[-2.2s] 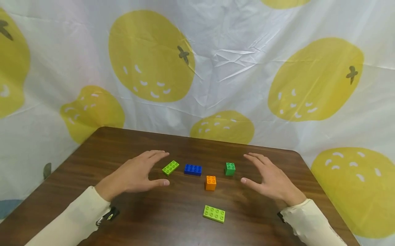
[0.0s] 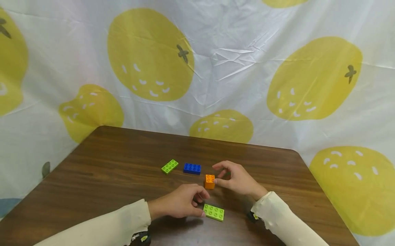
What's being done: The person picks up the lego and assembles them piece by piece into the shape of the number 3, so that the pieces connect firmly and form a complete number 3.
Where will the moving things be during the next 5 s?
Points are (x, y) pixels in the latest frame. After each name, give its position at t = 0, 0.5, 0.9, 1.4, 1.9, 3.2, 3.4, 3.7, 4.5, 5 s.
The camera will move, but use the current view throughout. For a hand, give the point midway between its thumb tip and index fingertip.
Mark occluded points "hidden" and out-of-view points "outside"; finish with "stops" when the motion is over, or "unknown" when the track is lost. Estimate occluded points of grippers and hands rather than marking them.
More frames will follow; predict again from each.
orange square lego brick: (210, 182) (210, 182) (210, 182) (210, 181) (213, 178) (219, 186) (220, 191) (219, 196) (220, 204) (221, 207)
right hand: (214, 172) (213, 173) (212, 175) (212, 177) (214, 175) (220, 183) (221, 187) (221, 192) (221, 201) (222, 204)

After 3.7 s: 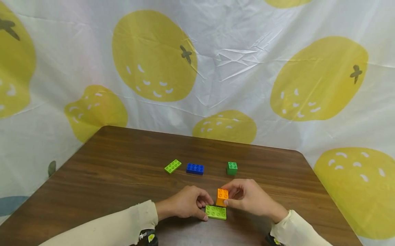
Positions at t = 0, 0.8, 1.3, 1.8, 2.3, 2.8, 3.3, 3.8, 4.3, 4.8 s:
orange square lego brick: (222, 197) (223, 205) (223, 207) stops
right hand: (223, 193) (224, 201) (225, 204) (224, 204) stops

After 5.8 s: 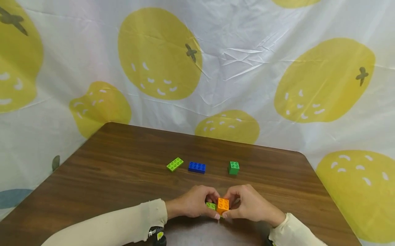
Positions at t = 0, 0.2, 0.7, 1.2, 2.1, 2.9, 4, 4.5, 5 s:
blue rectangular lego brick: (197, 167) (197, 167) (197, 167) (197, 167) (197, 167) (197, 167) (203, 162) (209, 160) (211, 163)
right hand: (224, 205) (224, 205) (227, 194) (223, 177) (206, 161) (202, 166) (209, 160) (213, 160) (216, 163)

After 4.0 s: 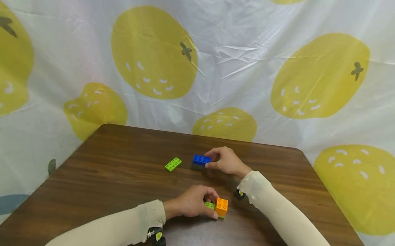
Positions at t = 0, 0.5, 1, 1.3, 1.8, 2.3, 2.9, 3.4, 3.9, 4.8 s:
blue rectangular lego brick: (202, 161) (207, 159) (210, 162) (212, 165) (215, 175) (220, 187) (221, 197) (220, 199) (218, 199) (217, 201)
right hand: (207, 159) (212, 159) (215, 161) (217, 164) (221, 174) (225, 185) (225, 195) (224, 196) (223, 198) (223, 201)

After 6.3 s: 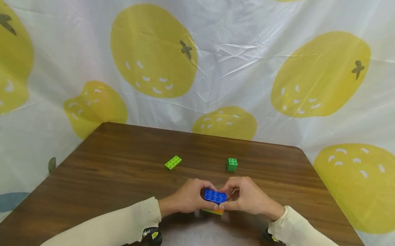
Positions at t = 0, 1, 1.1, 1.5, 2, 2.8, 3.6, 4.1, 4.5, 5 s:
right hand: (221, 197) (205, 164) (203, 160) (196, 150) (189, 148) (219, 146) (232, 160) (232, 162) (230, 158) (229, 158)

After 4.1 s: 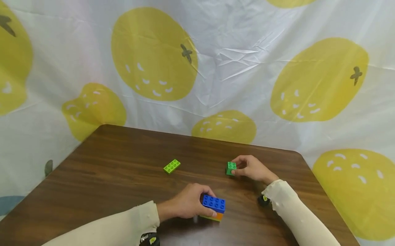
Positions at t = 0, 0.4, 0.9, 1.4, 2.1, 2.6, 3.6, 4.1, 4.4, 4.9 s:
green square lego brick: (231, 169) (230, 166) (228, 165) (228, 166) (226, 171) (226, 183) (224, 195) (223, 197) stops
right hand: (231, 166) (230, 162) (228, 162) (228, 163) (226, 169) (225, 179) (225, 190) (224, 192) (223, 195) (221, 197)

